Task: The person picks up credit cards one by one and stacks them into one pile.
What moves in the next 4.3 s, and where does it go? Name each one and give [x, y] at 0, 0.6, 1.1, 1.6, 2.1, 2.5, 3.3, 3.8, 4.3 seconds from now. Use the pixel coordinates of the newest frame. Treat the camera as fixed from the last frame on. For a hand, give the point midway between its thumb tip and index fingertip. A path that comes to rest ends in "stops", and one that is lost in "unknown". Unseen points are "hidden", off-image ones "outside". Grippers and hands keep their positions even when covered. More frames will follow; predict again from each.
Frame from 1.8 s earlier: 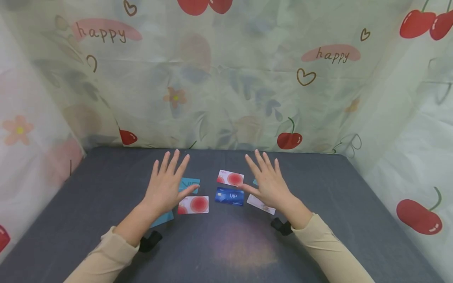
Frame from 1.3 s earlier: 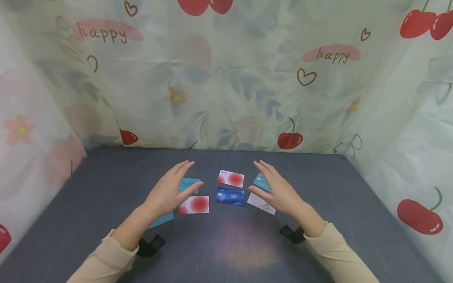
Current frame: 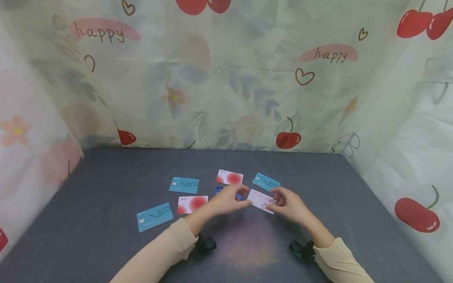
pale pink illustrated card: [261, 201] [262, 201] [263, 201] [263, 201] [262, 200] [261, 197] [255, 197] [248, 198] [240, 200]
left hand: [249, 195] [252, 194] [252, 194] [252, 194] [251, 193] [250, 191] [242, 192] [235, 194] [227, 196]
right hand: [267, 198] [270, 201] [271, 203] [272, 204] [271, 203] [271, 199] [266, 197] [259, 198] [252, 198]

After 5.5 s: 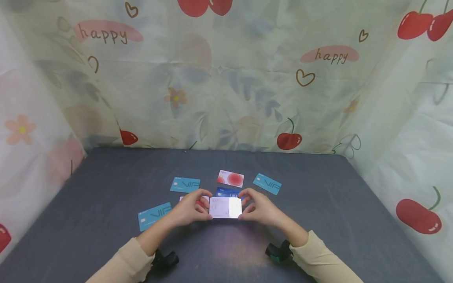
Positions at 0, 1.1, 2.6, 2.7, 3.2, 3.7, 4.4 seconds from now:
pale pink illustrated card: [226, 208] [224, 222] [225, 226] stops
left hand: [213, 204] [213, 219] [215, 222] [214, 222] [215, 223] [215, 223] [214, 218]
right hand: [239, 205] [237, 218] stops

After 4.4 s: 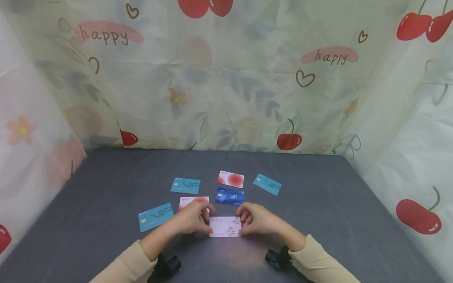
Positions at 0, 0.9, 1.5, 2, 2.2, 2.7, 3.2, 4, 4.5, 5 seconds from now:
left hand: [215, 219] [219, 195] [220, 190] [220, 191] [220, 192] [221, 192] [221, 191] [220, 188] [217, 188] [215, 189]
right hand: [238, 221] [242, 198] [243, 195] [242, 196] [242, 196] [242, 196] [242, 196] [243, 190] [241, 189] [239, 190]

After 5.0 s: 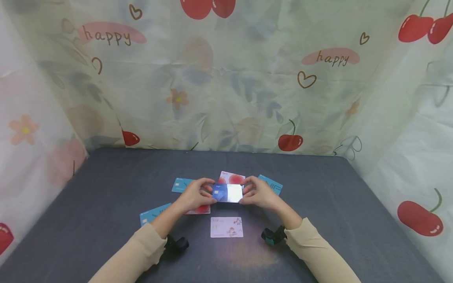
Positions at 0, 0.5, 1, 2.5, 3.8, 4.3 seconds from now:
dark blue VIP card: [227, 193] [226, 195] [224, 196] [224, 206] [225, 212] [226, 216]
left hand: [216, 190] [214, 192] [212, 193] [211, 202] [213, 209] [213, 212]
right hand: [240, 191] [238, 192] [237, 193] [237, 203] [239, 209] [239, 212]

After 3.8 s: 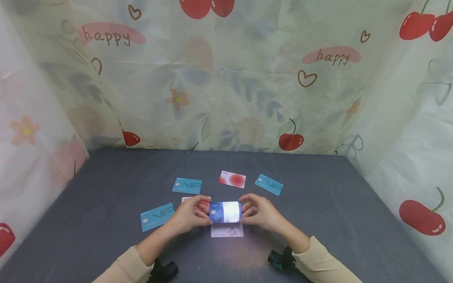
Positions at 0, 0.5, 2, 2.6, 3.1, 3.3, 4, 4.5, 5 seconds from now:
dark blue VIP card: [226, 212] [226, 215] [227, 224] stops
left hand: [213, 209] [214, 212] [215, 221] stops
right hand: [239, 209] [239, 211] [240, 219] [240, 221] stops

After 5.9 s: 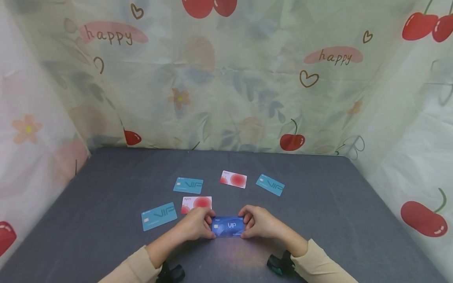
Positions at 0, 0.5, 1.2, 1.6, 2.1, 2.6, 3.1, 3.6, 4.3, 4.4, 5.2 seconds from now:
left hand: [218, 223] [218, 223] [220, 212] [229, 204] [240, 197] [250, 189] [255, 181] [258, 178] [259, 180] stops
right hand: [239, 223] [239, 223] [244, 213] [254, 204] [266, 196] [275, 192] [280, 191] stops

